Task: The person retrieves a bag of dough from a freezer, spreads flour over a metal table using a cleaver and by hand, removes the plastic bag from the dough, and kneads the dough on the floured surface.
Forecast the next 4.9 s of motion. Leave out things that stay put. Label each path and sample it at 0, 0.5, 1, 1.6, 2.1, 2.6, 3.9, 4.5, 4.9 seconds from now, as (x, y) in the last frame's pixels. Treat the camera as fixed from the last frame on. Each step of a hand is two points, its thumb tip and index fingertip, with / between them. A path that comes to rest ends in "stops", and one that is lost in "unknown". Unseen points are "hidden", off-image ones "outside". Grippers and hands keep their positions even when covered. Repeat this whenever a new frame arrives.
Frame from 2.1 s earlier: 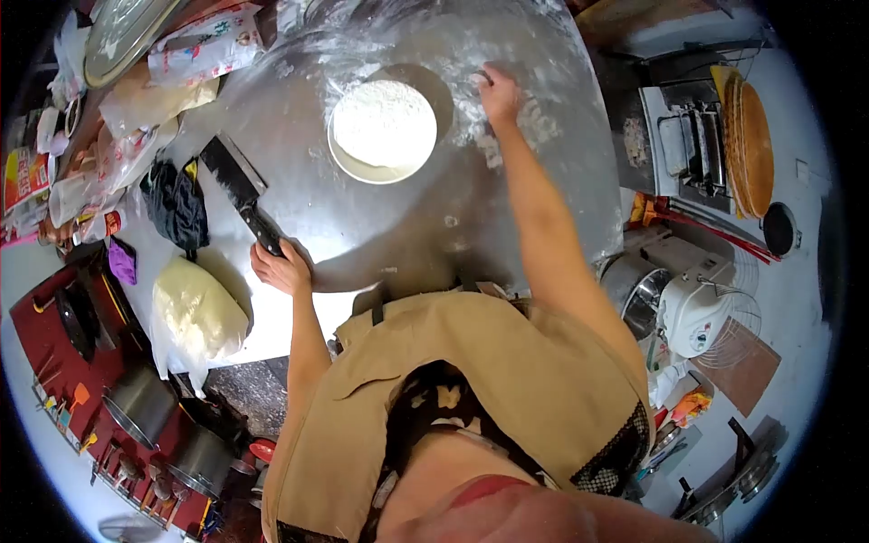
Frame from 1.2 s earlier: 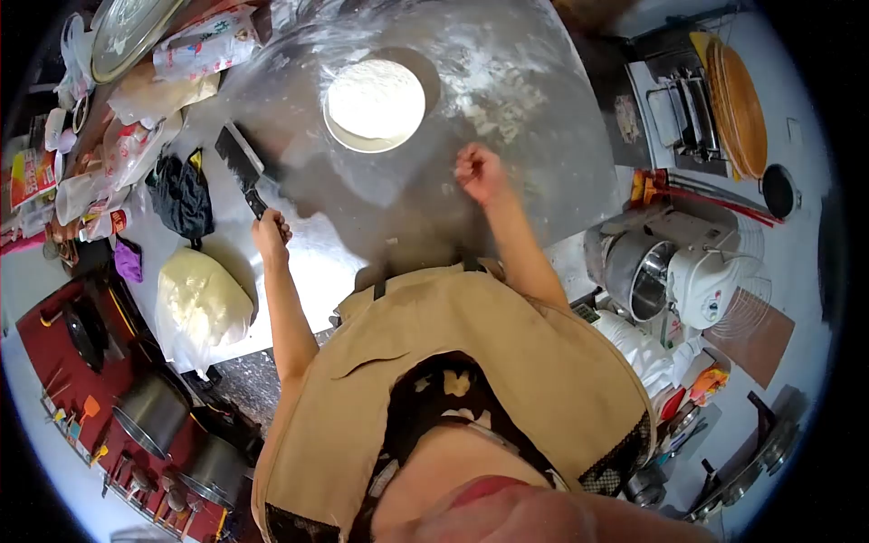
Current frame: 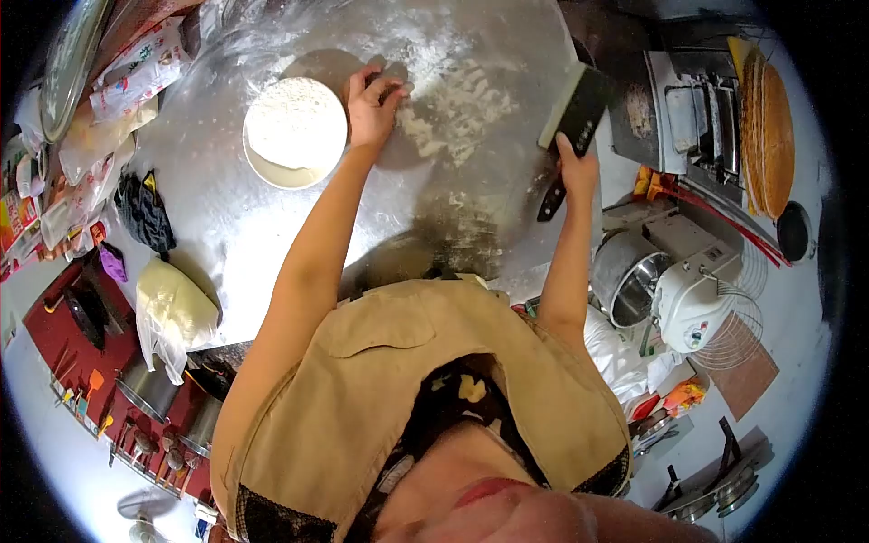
black-handled cleaver: (572, 128) (453, 37) (415, 55) (348, 82) outside outside (376, 169) (312, 290) (372, 425)
white bowl of flour: (295, 132) (279, 135) (217, 175) stops
left hand: (403, 93)/(398, 82) (354, 91)/(350, 86) (280, 154)/(275, 153) (276, 154)/(273, 153) (276, 151)/(274, 151) (274, 152)/(270, 152) (298, 165)/(280, 151) (279, 291)/(259, 285) (365, 449)/(360, 452)
right hand: (560, 135)/(561, 151) (448, 63)/(483, 65) (418, 76)/(446, 82) (365, 103)/(395, 92) outside outside (385, 184)/(414, 177) (329, 284)/(341, 289) (383, 413)/(385, 407)

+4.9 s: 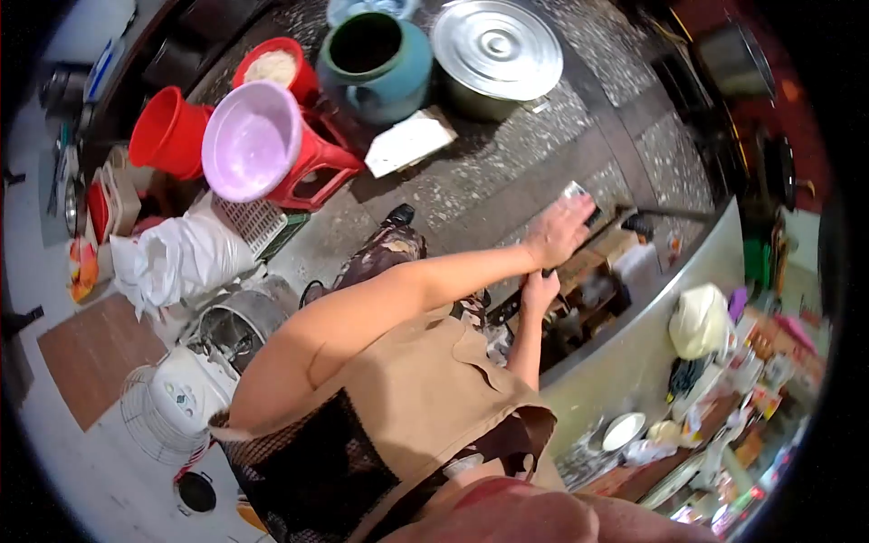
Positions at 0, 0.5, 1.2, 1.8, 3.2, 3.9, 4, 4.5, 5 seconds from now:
black-handled cleaver: (559, 244) (389, 52) (582, 340) (551, 452) (565, 468) (596, 473) stops
left hand: (585, 229)/(592, 205) (357, 5)/(358, 12) (470, 144)/(478, 134) (535, 276)/(543, 265) (606, 339)/(625, 334) (603, 421)/(606, 419) (608, 421)/(609, 421) (623, 411)/(623, 409) (621, 421)/(621, 414)
right hand: (537, 256)/(534, 265) (381, 59)/(388, 67) (573, 355)/(556, 358) (559, 444)/(559, 435) (587, 435)/(581, 442) (619, 439)/(628, 441) (621, 430)/(625, 432) (523, 482)/(519, 483) (534, 444)/(538, 452)

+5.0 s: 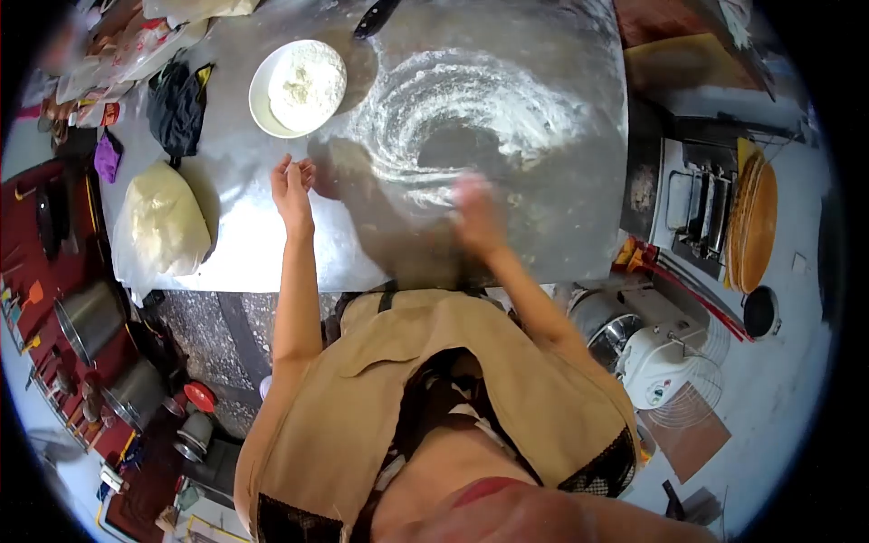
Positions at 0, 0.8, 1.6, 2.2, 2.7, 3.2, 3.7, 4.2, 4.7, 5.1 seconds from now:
large lump of dough: (166, 221) (166, 221) (164, 219) (207, 227) (249, 212) (246, 217) (188, 182) (209, 212) (229, 204) (226, 212)
clear plastic bag: (159, 229) (159, 229) (169, 230) (217, 241) (235, 225) (225, 212) (200, 203) (216, 225) (226, 198) (219, 204)
left hand: (292, 163)/(291, 155) (271, 229)/(272, 218) (164, 293)/(161, 289) (155, 271)/(127, 278) (182, 256)/(177, 261) (170, 262)/(174, 263) (181, 302)/(177, 299) (210, 278)/(208, 270) (163, 203)/(177, 211) (190, 234)/(198, 241)
right hand: (454, 213)/(459, 184) (371, 156)/(360, 125) (234, 200)/(240, 181) (211, 276)/(212, 276) (168, 263)/(146, 244) (149, 194)/(152, 197) (211, 231)/(210, 234) (161, 254)/(180, 248) (213, 257)/(213, 254) (221, 294)/(220, 292)

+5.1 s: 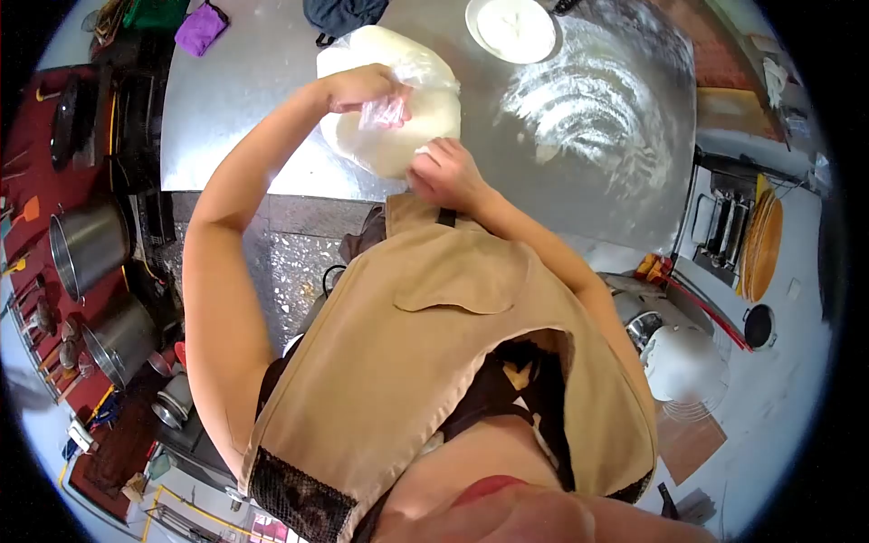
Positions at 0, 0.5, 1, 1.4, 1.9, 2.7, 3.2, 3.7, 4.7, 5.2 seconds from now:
large lump of dough: (391, 106) (385, 93) (386, 90) (389, 89) (408, 73) (423, 87) (414, 92) (411, 87) (403, 102) (410, 115)
clear plastic bag: (394, 92) (372, 74) (359, 95) (355, 103) (414, 83) (414, 47) (417, 74) (333, 2) (400, 16) (376, 28)
left hand: (409, 90)/(411, 103) (350, 12)/(348, 19) (351, 132)/(317, 125) (311, 135)/(313, 130) (386, 113)/(379, 92) outside (405, 15)/(386, 16) unknown
right hand: (414, 172)/(422, 167) (422, 156)/(401, 142) (424, 138)/(399, 111) (312, 147)/(294, 137) (487, 115)/(482, 116) (473, 74)/(478, 74) (451, 117)/(453, 109) (400, 149)/(396, 144) (468, 68)/(474, 65) (449, 59)/(457, 79)

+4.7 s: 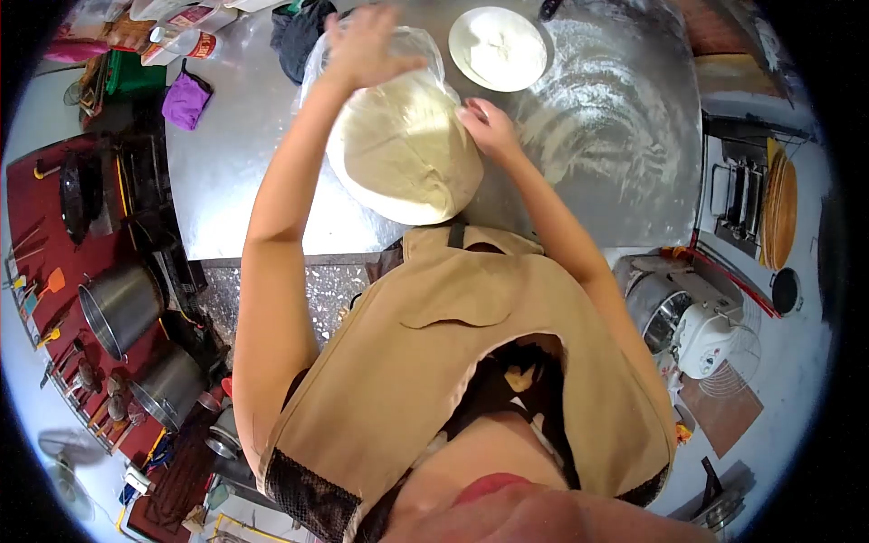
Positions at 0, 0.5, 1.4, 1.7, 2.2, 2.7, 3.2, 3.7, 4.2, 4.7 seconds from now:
clear plastic bag: (380, 75) (360, 79) (139, 227) (240, 253) (373, 212) (612, 303) (721, 321) (687, 298) (606, 404) (544, 463)
left hand: (415, 62)/(395, 5) (447, 59)/(441, 59) (46, 238)/(48, 219) (346, 288)/(339, 276) (347, 186)/(313, 153) (606, 313)/(620, 265) (677, 336)/(677, 299) (671, 321)/(685, 315) (603, 412)/(614, 405) (541, 464)/(546, 464)
right hand: (462, 112)/(468, 103) (441, 106)/(453, 120) (407, 130)/(417, 104) (229, 235)/(227, 234) (380, 288)/(342, 203) (659, 269)/(628, 283) (746, 320)/(742, 324) (666, 314)/(673, 309) (599, 402)/(602, 400) (545, 474)/(544, 467)

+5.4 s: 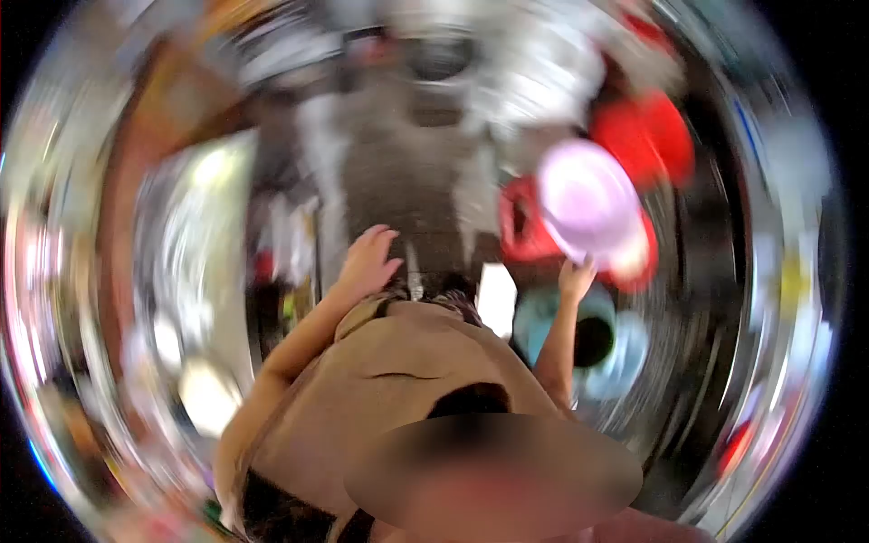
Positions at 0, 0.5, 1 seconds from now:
left hand: (397, 262)/(393, 236) (213, 438)/(215, 444) (197, 426)/(201, 425)
right hand: (566, 256)/(581, 252) (197, 357)/(197, 349) (180, 386)/(194, 385)

